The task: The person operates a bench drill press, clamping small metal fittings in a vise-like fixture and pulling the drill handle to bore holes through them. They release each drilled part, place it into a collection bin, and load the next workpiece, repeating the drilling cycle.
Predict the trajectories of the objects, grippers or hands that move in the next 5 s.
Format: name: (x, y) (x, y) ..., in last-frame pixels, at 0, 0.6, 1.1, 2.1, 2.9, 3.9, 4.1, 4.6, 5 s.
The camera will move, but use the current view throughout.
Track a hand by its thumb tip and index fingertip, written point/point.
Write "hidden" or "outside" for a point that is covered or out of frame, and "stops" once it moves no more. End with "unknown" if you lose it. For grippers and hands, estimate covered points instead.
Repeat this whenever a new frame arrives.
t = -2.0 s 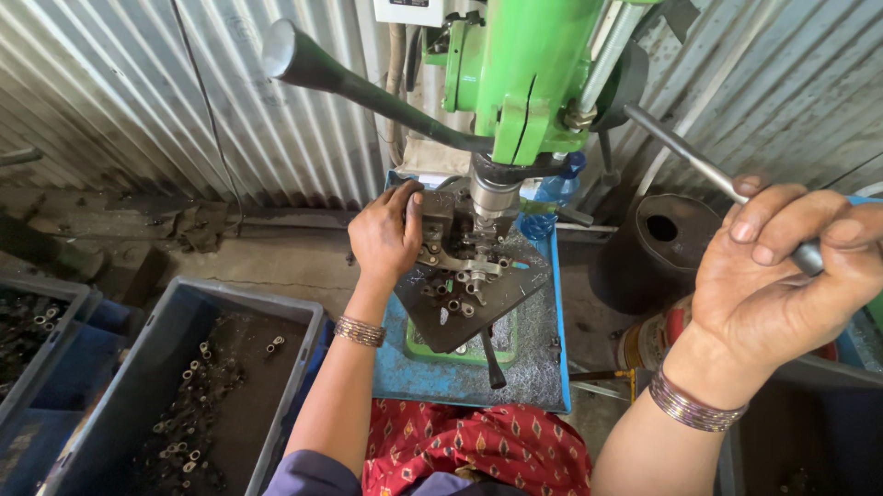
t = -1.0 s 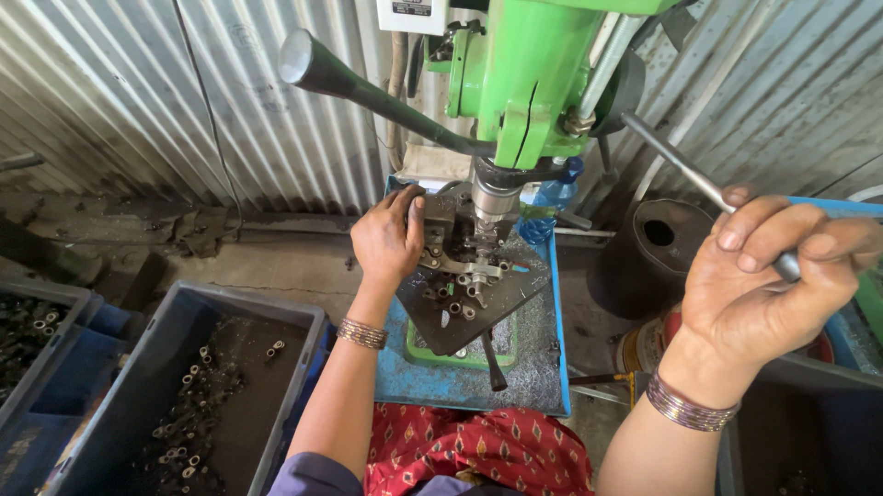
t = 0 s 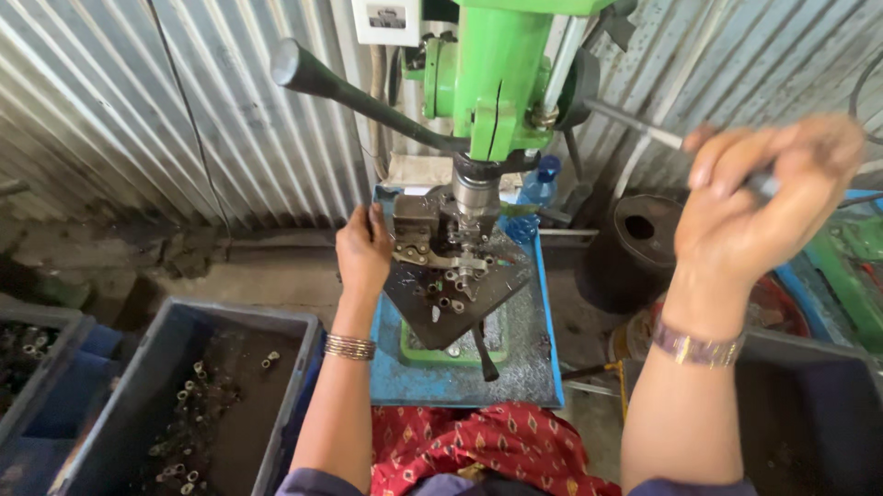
drill press feed handle: (676, 141) (703, 58) (693, 56) (700, 49) (705, 49) (699, 48) (699, 47) (698, 49) (691, 53)
metal toggle clamp: (418, 256) (402, 258) (402, 258) (402, 258) (402, 258) (402, 258) (402, 258) (402, 258) (431, 242)
small metal fitting: (468, 249) (461, 245) (520, 300) hidden hidden hidden hidden hidden hidden
small metal fitting: hidden hidden hidden hidden (501, 256) (466, 238) (465, 234) (466, 227) (466, 227)
left hand: (376, 209)/(378, 228) (439, 237)/(465, 226) (507, 278)/(513, 271) (491, 269)/(493, 249) (510, 263)/(504, 251) (459, 239)/(454, 230) (462, 233)/(453, 225) (452, 253)/(438, 226) (418, 185)/(393, 162)
right hand: (800, 155)/(779, 157) (865, 1)/(793, 55) (882, 6)/(776, 49) outside/(797, 33) outside/(806, 11) (821, 1)/(786, 17) (819, 3)/(784, 20) (811, 9)/(779, 26) (796, 22)/(764, 43)

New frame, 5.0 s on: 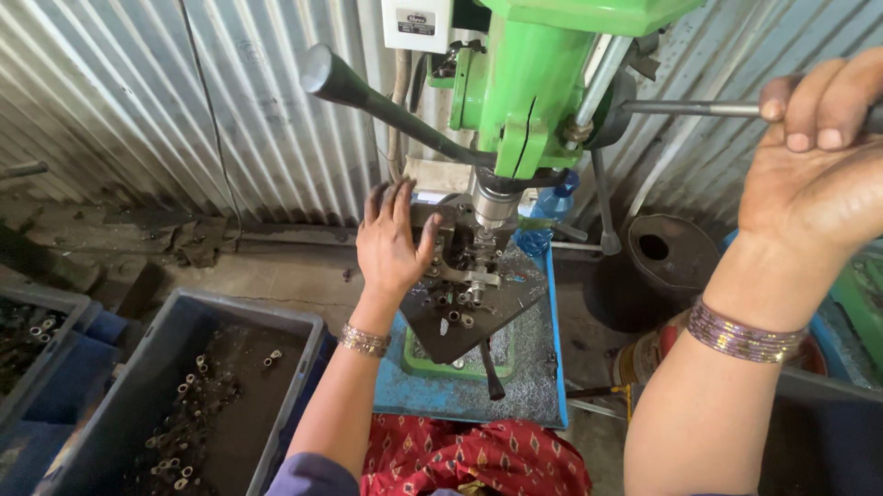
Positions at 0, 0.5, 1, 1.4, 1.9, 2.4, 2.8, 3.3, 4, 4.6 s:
drill press feed handle: (748, 110) (727, 157) (721, 164) (723, 163) (719, 166) (714, 168) (707, 169) (704, 175) stops
left hand: (434, 214)/(410, 188) (429, 211)/(413, 192) (425, 208)/(414, 192) (424, 204)/(412, 189) stops
right hand: (875, 90)/(834, 109) (847, 191)/(810, 201) (833, 210)/(799, 219) (833, 214)/(798, 225) (827, 217)/(792, 229) (818, 222)/(786, 236) (814, 225)/(783, 238) (813, 228)/(780, 241) (813, 230)/(780, 245) (810, 231)/(777, 249)

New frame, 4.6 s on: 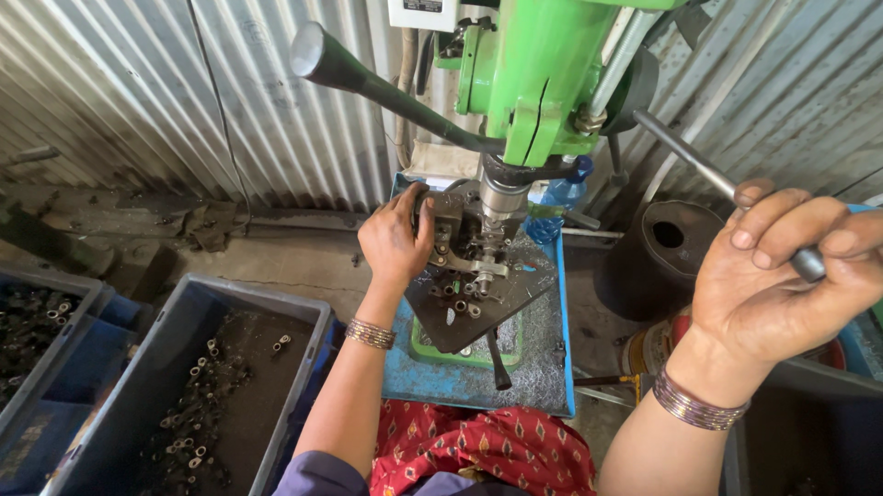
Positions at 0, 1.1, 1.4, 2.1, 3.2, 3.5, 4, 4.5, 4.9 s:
drill press feed handle: (720, 183) (698, 208) (745, 156) (788, 83) (799, 102) (793, 102) (787, 98) (783, 95) (765, 115)
metal toggle clamp: (447, 260) (447, 260) (430, 257) (418, 271) (418, 271) (418, 271) (418, 271) (430, 270) (446, 260)
small metal fitting: hidden hidden hidden hidden hidden (520, 263) (488, 243) stops
left hand: (427, 199)/(420, 184) (424, 202)/(411, 186) (402, 217)/(388, 231) (466, 245)/(486, 228) (522, 281)/(522, 265) (521, 267)/(521, 247) (487, 245)/(474, 228) (432, 250)/(418, 225) (440, 210)/(415, 182)
right hand: (838, 244)/(801, 262) (802, 267)/(774, 282) outside/(880, 185) outside outside outside outside outside outside/(877, 147)

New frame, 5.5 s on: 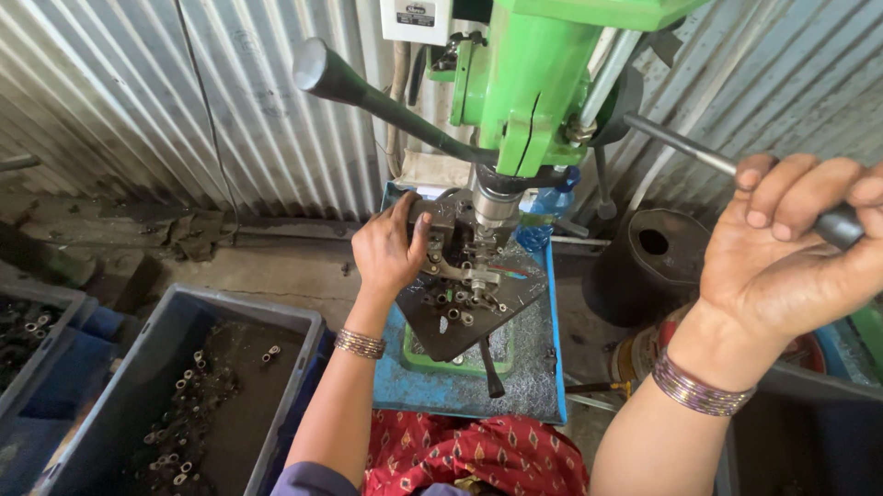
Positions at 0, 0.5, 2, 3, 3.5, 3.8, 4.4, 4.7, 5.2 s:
drill press feed handle: (726, 164) (724, 171) (710, 180) (704, 186) (702, 188) (699, 188) (697, 206) (701, 200) (760, 92)
metal toggle clamp: (443, 269) (442, 266) (442, 265) (443, 265) (445, 265) (444, 264) (444, 268) (436, 267) (413, 280)
left hand: (427, 214)/(413, 192) (426, 212)/(412, 189) (428, 210)/(415, 189) (428, 209)/(415, 188) (430, 209)/(419, 188) (429, 209)/(418, 188) (426, 212)/(416, 194) (414, 217)/(393, 207) (458, 256)/(479, 242)
right hand: (866, 215)/(823, 222) (849, 227)/(808, 232) (831, 242)/(797, 247) (822, 244)/(791, 251) (820, 244)/(791, 250) (812, 244)/(782, 255) (793, 266)/(769, 278) (818, 242)/(797, 249) outside

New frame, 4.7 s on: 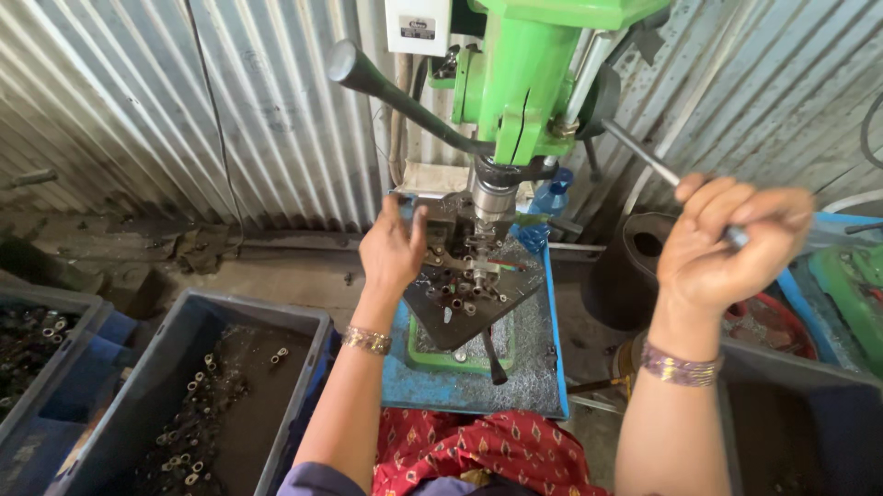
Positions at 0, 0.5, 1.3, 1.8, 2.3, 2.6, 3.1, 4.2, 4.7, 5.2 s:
drill press feed handle: (669, 176) (716, 85) (719, 90) (718, 94) (720, 96) (720, 95) (719, 97) (718, 104) stops
metal toggle clamp: (439, 259) (417, 273) stops
small metal fitting: hidden hidden hidden hidden hidden hidden hidden (500, 263) (481, 251) (481, 249)
left hand: (418, 209)/(398, 202) (459, 245)/(478, 234) (640, 342)/(642, 330) (496, 289)/(482, 274) (505, 283)/(506, 272) (506, 281)/(512, 256) (495, 309)/(482, 273) (510, 269)/(513, 263) (481, 251)/(483, 247) (458, 258)/(456, 242)
right hand: (767, 206)/(751, 213) (881, 42)/(817, 81) outside/(812, 90) (877, 58)/(803, 103) (873, 61)/(813, 97) (871, 62)/(819, 78) (869, 66)/(818, 82) (864, 74)/(815, 90) (862, 76)/(815, 92) (851, 81)/(805, 101)

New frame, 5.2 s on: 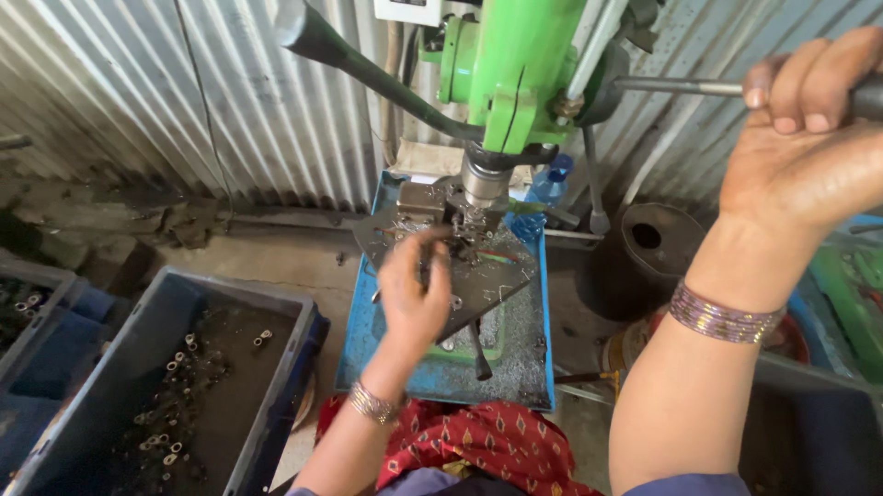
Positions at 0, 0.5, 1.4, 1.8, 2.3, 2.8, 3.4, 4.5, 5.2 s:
drill press feed handle: (737, 90) (720, 122) (706, 141) (705, 142) (704, 150) (701, 153) (694, 156) (688, 159) (686, 157)
metal toggle clamp: (402, 263) (436, 249) (430, 243) stops
left hand: (440, 250)/(439, 232) (426, 194)/(408, 178) (415, 183)/(407, 172) (416, 183)/(404, 169) stops
right hand: outside/(840, 88) (857, 146)/(807, 160) (815, 197)/(773, 205) (810, 206)/(770, 213) (804, 213)/(766, 222) (799, 217)/(762, 225) stops

